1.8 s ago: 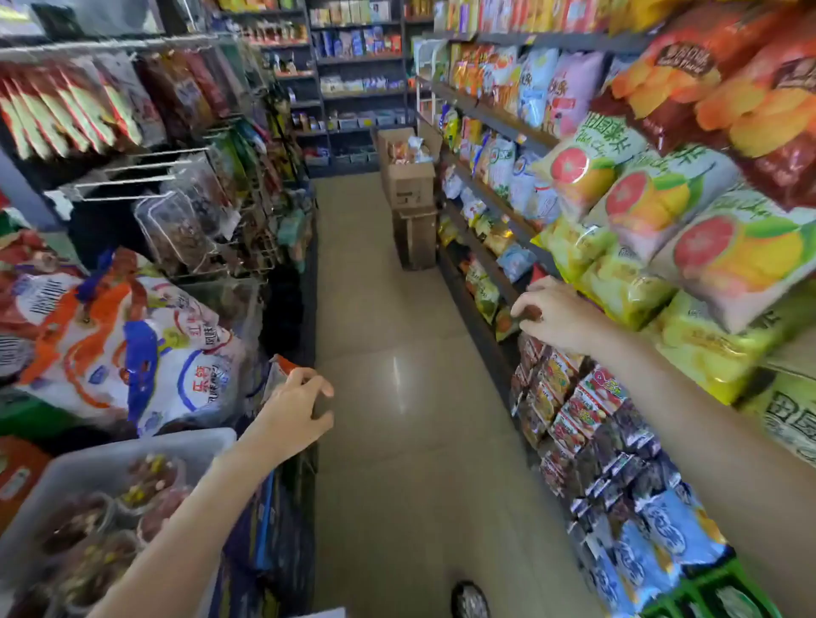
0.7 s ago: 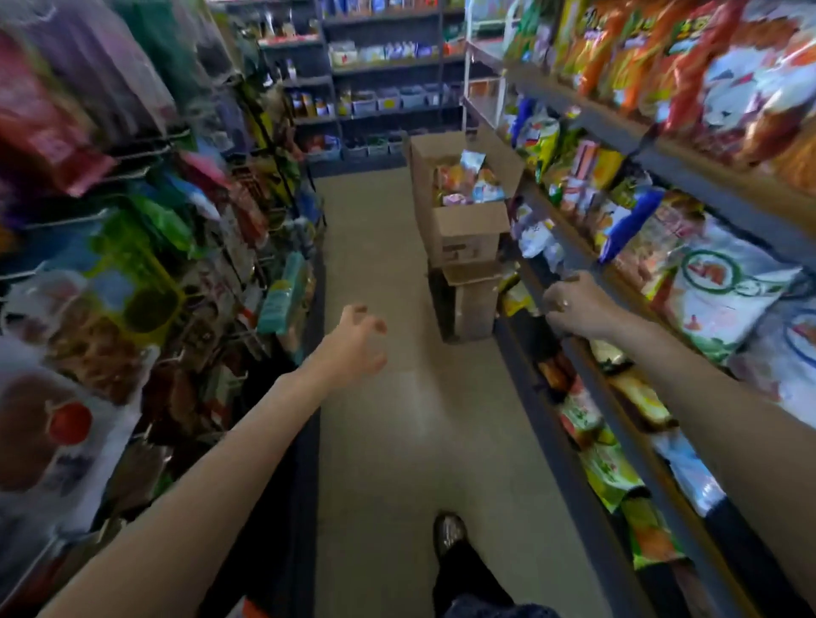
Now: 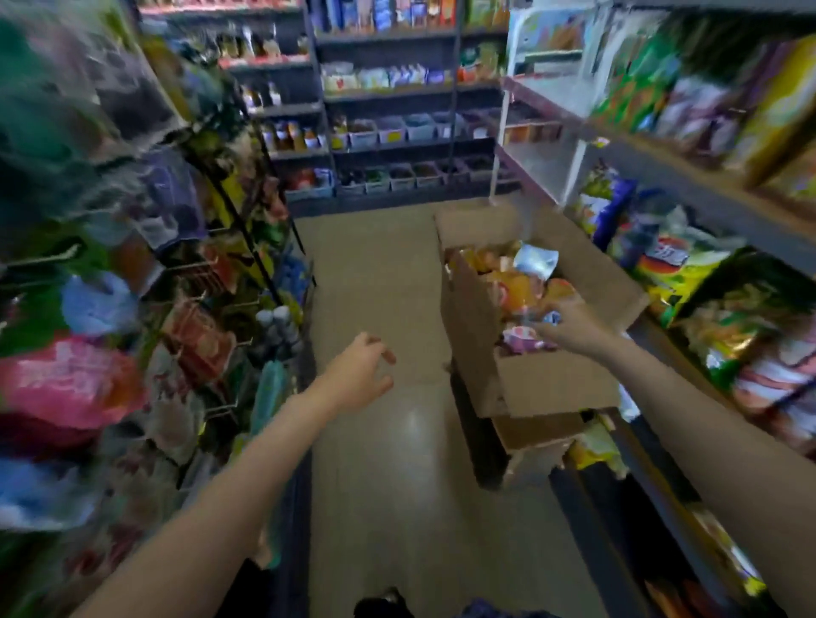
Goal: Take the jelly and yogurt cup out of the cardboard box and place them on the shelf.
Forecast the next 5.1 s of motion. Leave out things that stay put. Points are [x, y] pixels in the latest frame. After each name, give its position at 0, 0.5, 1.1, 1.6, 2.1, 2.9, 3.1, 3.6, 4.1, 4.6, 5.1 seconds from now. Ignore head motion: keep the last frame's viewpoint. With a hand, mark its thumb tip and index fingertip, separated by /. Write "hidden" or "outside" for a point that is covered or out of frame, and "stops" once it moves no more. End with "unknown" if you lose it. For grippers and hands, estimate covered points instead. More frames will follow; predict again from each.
green jelly cup: hidden [520, 249] [520, 249] [520, 249] [518, 244] [497, 192] [497, 190] [515, 160] [563, 157] [591, 161] hidden
orange fruit jelly cup: hidden hidden [486, 258] [486, 258] [486, 258] [484, 250] [485, 255] [506, 191] [544, 163] [552, 163] [507, 65]
left hand: [387, 375]/[388, 357] [413, 225]/[417, 221] [450, 170]/[457, 170] [500, 168]/[508, 171] [510, 183]/[515, 189] [487, 190]/[510, 185] [487, 187]/[510, 182] [510, 163]/[523, 152] [559, 164]/[568, 150] [580, 173]/[594, 150] [517, 83]/[524, 72]
right hand: [536, 329]/[547, 331] [523, 241]/[527, 248] [499, 222]/[529, 217] [511, 235]/[540, 231] [513, 241]/[534, 234] [469, 240]/[494, 245] [475, 246]/[497, 252] [495, 194]/[521, 189] [540, 171]/[562, 164] [551, 177]/[572, 168] [505, 91]/[529, 79]

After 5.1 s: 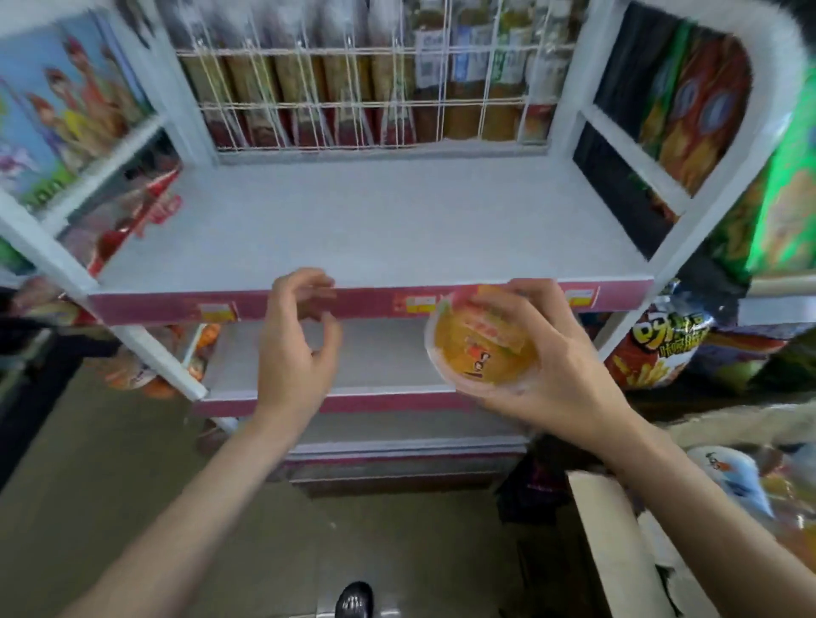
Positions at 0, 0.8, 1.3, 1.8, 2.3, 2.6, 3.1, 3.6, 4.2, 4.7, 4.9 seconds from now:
orange fruit jelly cup: [482, 342] [191, 152] [244, 156] stops
blue yogurt cup: [732, 477] [732, 477] [732, 477] [710, 472] [713, 483] [626, 448] [624, 441] [691, 379] [470, 176] [435, 184] [443, 182]
pink yogurt cup: hidden hidden [660, 532] [660, 532] [660, 532] [660, 532] [666, 531] outside [596, 202] [540, 191] [547, 154]
left hand: [332, 312]/[325, 271] [192, 223]/[191, 197] [525, 286]/[546, 268] [639, 450]/[649, 426] [773, 550]/[719, 434] [672, 498]/[633, 401] [651, 491]/[630, 391] [727, 449]/[731, 338] [467, 234]/[469, 120] [414, 230]/[436, 140] [421, 230]/[439, 142]
right hand: [454, 386]/[469, 292] [231, 200]/[228, 146] [685, 346]/[687, 314] [707, 483]/[768, 472] [773, 505]/[757, 486] [684, 538]/[681, 478] [682, 574]/[675, 504] outside [552, 231]/[637, 183] [536, 218]/[572, 127] [561, 169]/[581, 120]

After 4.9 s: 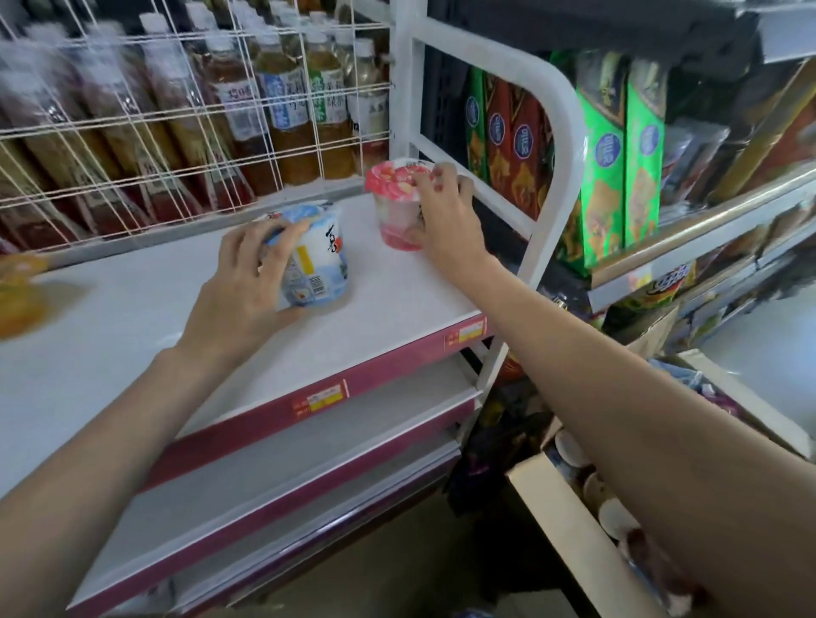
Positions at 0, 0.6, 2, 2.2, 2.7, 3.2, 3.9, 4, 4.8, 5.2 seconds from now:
blue yogurt cup: [310, 255] [444, 225] hidden hidden hidden hidden [444, 225] stops
pink yogurt cup: [402, 201] [401, 170] stops
orange fruit jelly cup: hidden hidden [657, 465] [701, 476] [595, 469] [577, 487] [565, 379] [511, 360] [132, 346] [20, 346]
yellow yogurt cup: [627, 508] [627, 508] [627, 508] [627, 508] [627, 508] [583, 503] [620, 336] [577, 302] [328, 252] [317, 197]
left hand: [303, 314]/[294, 225] [419, 268]/[450, 210] [597, 476]/[596, 430] [657, 527]/[681, 453] [595, 508]/[568, 439] [580, 522]/[549, 453] [550, 406]/[513, 327] [494, 387]/[464, 299] [208, 359]/[150, 274] [109, 354]/[39, 286]
right hand: [420, 216]/[423, 168] [561, 272]/[546, 243] [643, 478]/[632, 442] [687, 484]/[678, 484] [646, 480]/[632, 458] [602, 502]/[567, 465] [643, 370]/[624, 297] [596, 350]/[588, 252] [360, 296]/[315, 239] [306, 225]/[284, 182]

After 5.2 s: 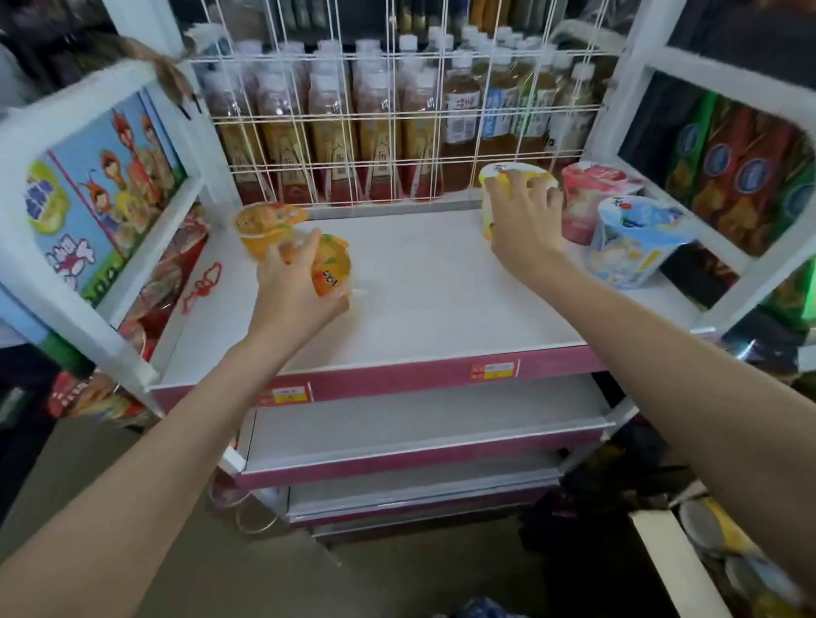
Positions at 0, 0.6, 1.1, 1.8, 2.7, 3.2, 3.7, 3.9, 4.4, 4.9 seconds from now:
orange fruit jelly cup: [323, 264] [272, 262] stops
orange-yellow yogurt cup: [717, 525] [717, 525] [717, 525] [712, 512] outside [766, 517] [815, 511] [813, 464] [513, 249] [451, 227]
blue yogurt cup: outside outside outside outside outside outside outside outside [647, 283] [559, 243]
left hand: [350, 287]/[321, 227] [403, 302]/[415, 265] [695, 480]/[712, 455] [654, 524]/[651, 487] outside [799, 544]/[749, 466] outside/[788, 451] outside/[800, 400] [580, 288]/[507, 192] [447, 283]/[475, 221]
right hand: [508, 220]/[498, 180] [567, 289]/[559, 249] outside [712, 526]/[730, 494] outside outside outside outside [622, 307]/[625, 230] [563, 263]/[551, 212]

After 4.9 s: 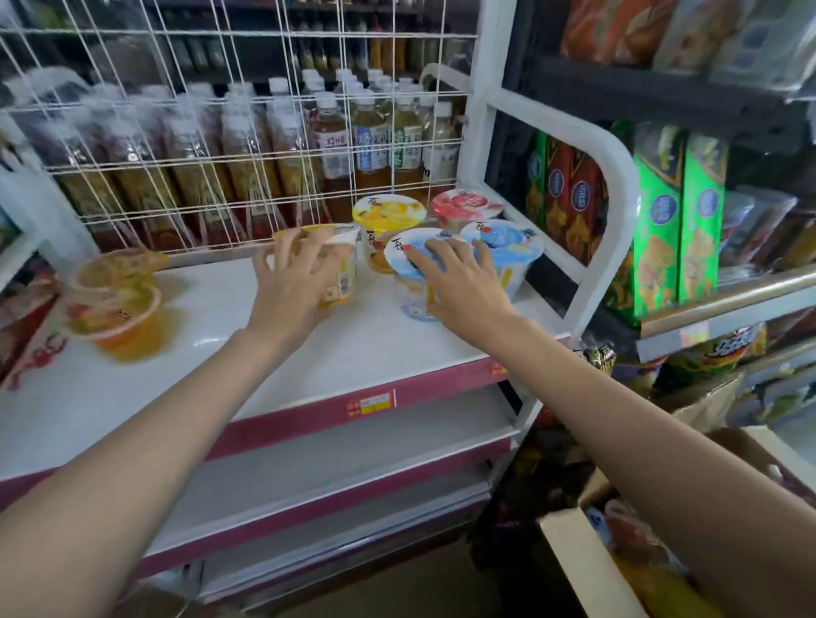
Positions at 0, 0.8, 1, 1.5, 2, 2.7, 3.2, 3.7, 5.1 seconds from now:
tall yellow jelly cup with red lid: hidden hidden hidden [741, 563] [726, 535] [582, 542] [511, 503] [342, 441] [352, 393]
tall yellow jelly cup with red lid: [629, 577] [629, 577] [629, 577] [629, 577] [629, 577] [619, 574] [644, 493] [428, 411] [411, 383]
left hand: [325, 320]/[341, 257] [441, 360]/[454, 337] [533, 440]/[546, 426] [638, 533]/[635, 506] [667, 537]/[646, 497] [615, 533]/[573, 501] [536, 489]/[501, 476] [364, 440]/[319, 418] [594, 529]/[605, 493]
right hand: [429, 289]/[412, 242] [578, 351]/[574, 318] [684, 444]/[678, 411] [745, 559]/[726, 522] [735, 523]/[733, 480] [630, 579]/[606, 545] [657, 518]/[642, 454] [417, 439]/[447, 392] [698, 559]/[694, 511]

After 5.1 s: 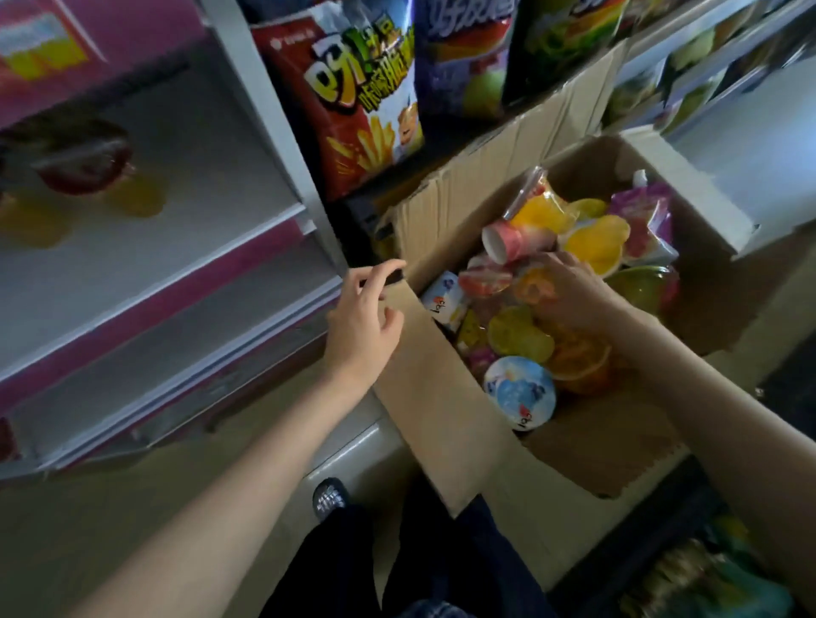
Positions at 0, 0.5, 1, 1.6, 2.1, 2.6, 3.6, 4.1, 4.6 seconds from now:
orange fruit jelly cup: [535, 285] [545, 294] [501, 285] [412, 290] [277, 295] outside hidden outside hidden
pink jelly cup with red lid: [485, 279] [485, 279] [481, 277] [476, 274] [451, 223] [143, 203] hidden hidden hidden
left hand: [389, 305]/[401, 260] [431, 304]/[435, 259] [537, 308]/[495, 257] [449, 302]/[391, 253] [316, 318]/[239, 263] outside unknown
right hand: [522, 299]/[530, 248] [550, 298]/[521, 265] [520, 245]/[493, 247] [484, 307]/[460, 261] [449, 257]/[435, 182] [164, 247]/[119, 159] outside outside outside

